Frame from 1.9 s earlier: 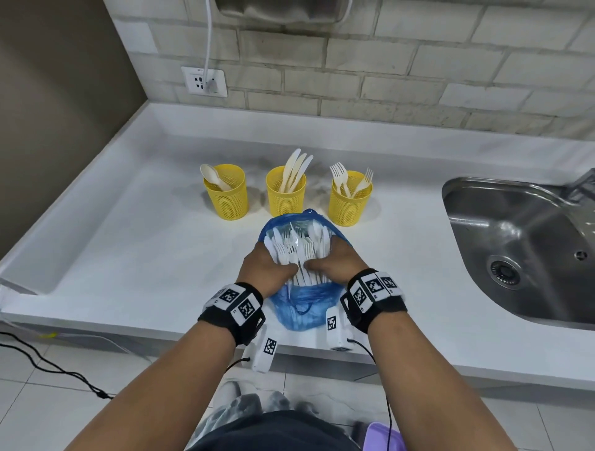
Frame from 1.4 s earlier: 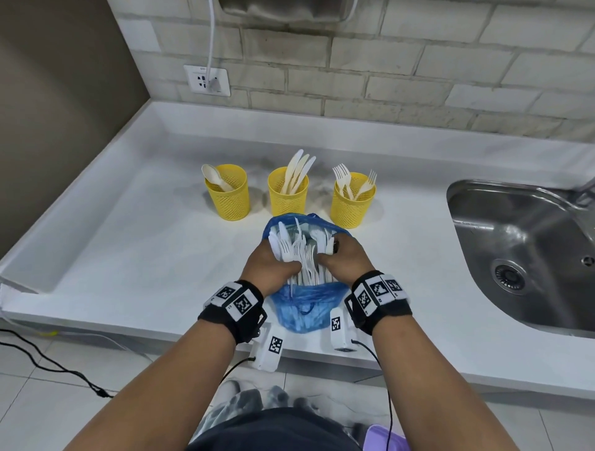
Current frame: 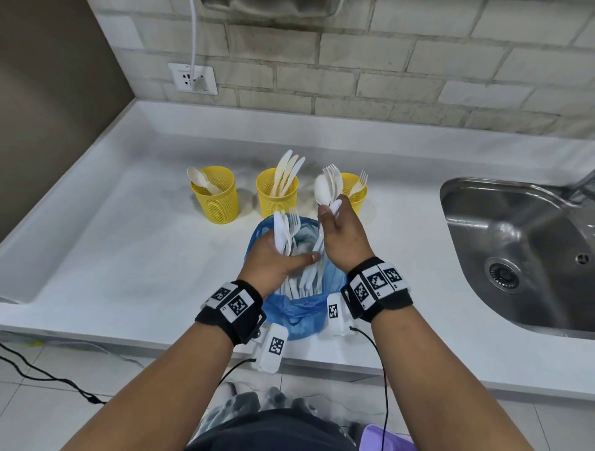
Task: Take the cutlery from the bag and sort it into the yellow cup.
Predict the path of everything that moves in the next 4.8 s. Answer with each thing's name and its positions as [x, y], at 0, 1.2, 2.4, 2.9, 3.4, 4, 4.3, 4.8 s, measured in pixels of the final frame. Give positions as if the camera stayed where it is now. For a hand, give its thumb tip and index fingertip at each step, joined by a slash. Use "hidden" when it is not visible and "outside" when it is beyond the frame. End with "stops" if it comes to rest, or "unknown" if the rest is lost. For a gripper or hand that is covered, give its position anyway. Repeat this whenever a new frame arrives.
bunch of mixed white plastic cutlery: [289, 246] [291, 239] [276, 221] [269, 214] [291, 222] [304, 226] [303, 230] [273, 203]
left hand: [318, 253]/[309, 234] [303, 240]/[306, 230] [293, 217]/[290, 215] [282, 210]/[285, 218] [311, 230]/[306, 211] [329, 231]/[322, 226] [329, 241]/[319, 231] [302, 205]/[297, 204]
right hand: [324, 204]/[325, 209] [298, 232]/[282, 227] [287, 263]/[290, 229] [318, 229]/[318, 219] [310, 211]/[312, 197] [289, 262]/[285, 237] [297, 269]/[295, 273] [281, 254]/[290, 223]

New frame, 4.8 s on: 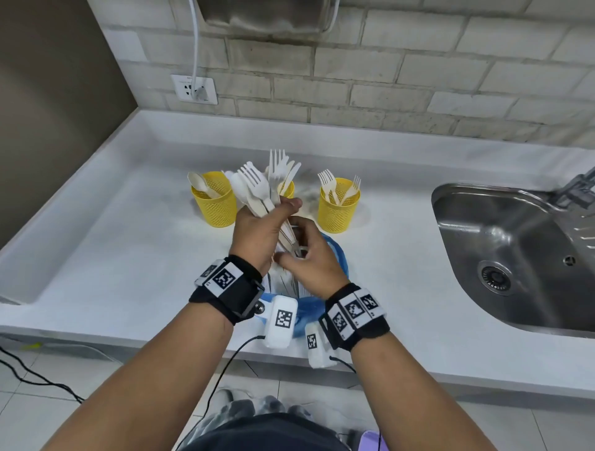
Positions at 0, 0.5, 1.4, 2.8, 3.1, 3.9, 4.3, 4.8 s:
bunch of mixed white plastic cutlery: [270, 205] [294, 211] [267, 209] [223, 175] [219, 177] [216, 188] [215, 185] [211, 180]
left hand: [297, 206]/[292, 205] [324, 234]/[317, 218] [291, 218]/[289, 224] [239, 189]/[244, 177] [237, 190]/[240, 170] [220, 201]/[223, 172] [219, 198]/[219, 177] [228, 190]/[232, 178]
right hand: [278, 253]/[286, 224] [299, 225]/[285, 212] [292, 206]/[289, 206] [246, 160]/[245, 155] [244, 161]/[243, 155] [233, 166]/[232, 156] [243, 172]/[237, 166] [245, 156]/[243, 158]

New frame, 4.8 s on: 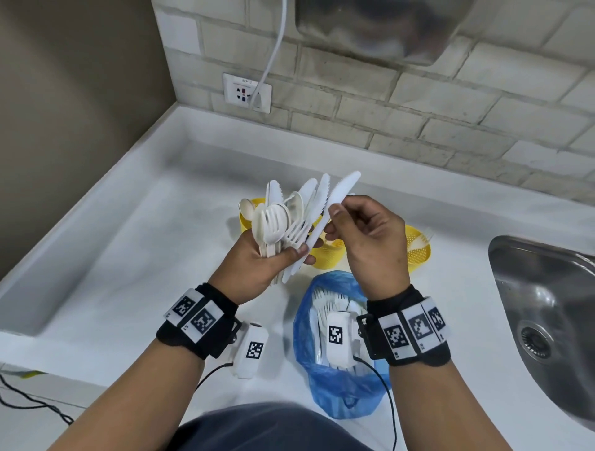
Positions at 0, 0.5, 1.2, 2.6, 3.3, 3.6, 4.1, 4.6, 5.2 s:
bunch of white plastic knives: [327, 216] [392, 201] [353, 202] [351, 185] [363, 180] [362, 179] [380, 180] [383, 182] [405, 192]
left hand: [303, 245]/[308, 228] [299, 246]/[306, 232] [302, 242]/[309, 231] [310, 249]/[322, 239] [309, 249]/[326, 238] [309, 252]/[328, 244] [306, 247]/[319, 237] [309, 245]/[315, 244] [313, 253]/[328, 246]
right hand: [335, 208]/[331, 210] [400, 177]/[398, 181] [340, 187]/[328, 199] [320, 193]/[320, 197] [326, 192]/[327, 191] [327, 194]/[321, 189] [343, 189]/[346, 189] [344, 180]/[348, 192] [413, 169]/[394, 178]

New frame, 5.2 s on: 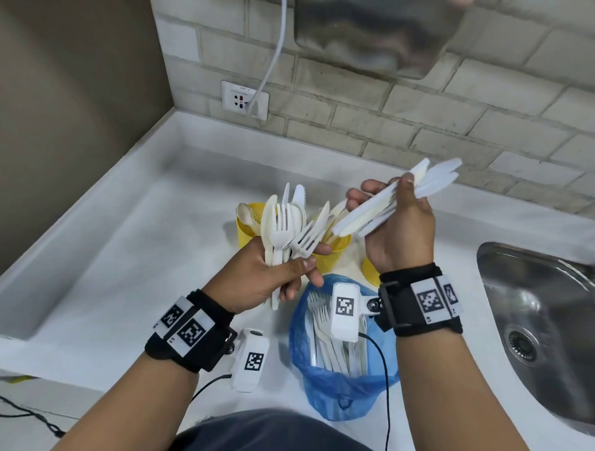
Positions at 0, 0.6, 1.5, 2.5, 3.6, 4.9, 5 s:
bunch of mixed white plastic cutlery: [284, 242] [285, 269] [315, 281] [384, 289] [376, 271] [356, 257] [355, 258]
bunch of white plastic knives: [398, 198] [395, 193] [380, 202] [500, 213] [499, 242] [483, 248] [486, 249]
left hand: [310, 255]/[325, 250] [299, 293]/[309, 288] [346, 306]/[361, 297] [399, 313]/[409, 309] [366, 288]/[381, 305] [356, 272]/[351, 239] [352, 274]/[348, 240]
right hand: [406, 176]/[388, 184] [352, 191]/[349, 207] [351, 232]/[334, 238] [454, 212]/[460, 229] [508, 212]/[501, 220] [438, 244]/[441, 250] [441, 244]/[442, 251]

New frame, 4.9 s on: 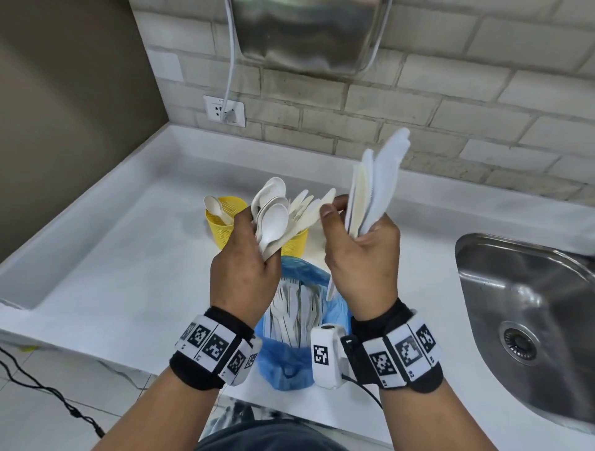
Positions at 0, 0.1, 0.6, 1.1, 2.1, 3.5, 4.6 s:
bunch of mixed white plastic cutlery: [271, 225] [271, 226] [268, 223] [267, 242] [259, 253] [217, 215] [222, 213]
bunch of white plastic knives: [364, 206] [368, 207] [397, 212] [398, 221] [346, 223] [353, 192] [283, 206]
left hand: [277, 240]/[259, 207] [274, 242]/[259, 209] [274, 236]/[264, 220] [283, 226]/[295, 248] [277, 236]/[287, 260] [234, 222]/[224, 240] [233, 223]/[236, 225]
right hand: [326, 205]/[328, 211] [329, 206]/[332, 212] [385, 194]/[376, 202] [396, 186]/[395, 204] [321, 224]/[325, 248] [335, 188]/[325, 204] [281, 203]/[296, 211]

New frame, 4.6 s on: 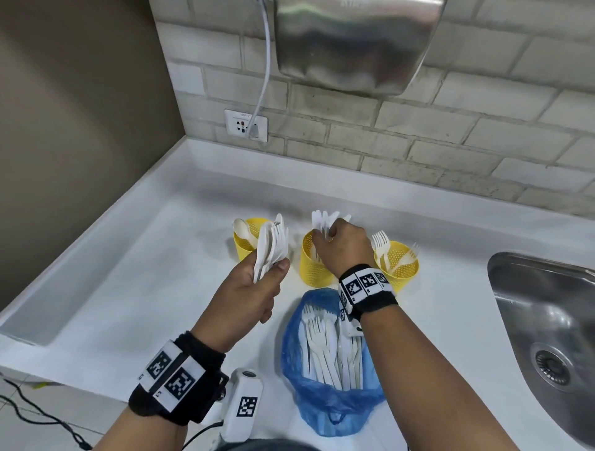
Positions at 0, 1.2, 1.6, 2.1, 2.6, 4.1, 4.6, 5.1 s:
bunch of mixed white plastic cutlery: [271, 249] [270, 253] [282, 258] [274, 254] [274, 256] [289, 263] [294, 262] [293, 260]
bunch of white plastic knives: [325, 234] [301, 241] stops
white plastic spoon: hidden hidden [302, 240] [311, 237] [336, 224] [338, 240] [340, 241] [325, 237]
left hand: [284, 260]/[285, 261] [256, 273]/[261, 234] [257, 274]/[271, 235] [264, 273]/[273, 249] [265, 273]/[276, 255] [275, 278]/[281, 248] [276, 280]/[280, 248] [287, 277]/[285, 250]
right hand: [317, 228]/[330, 235] [278, 282]/[288, 261] [313, 244]/[303, 244] [333, 227]/[324, 233] [349, 214]/[335, 222] [309, 247]/[320, 254] [323, 243]/[320, 244] [316, 238]/[309, 231]

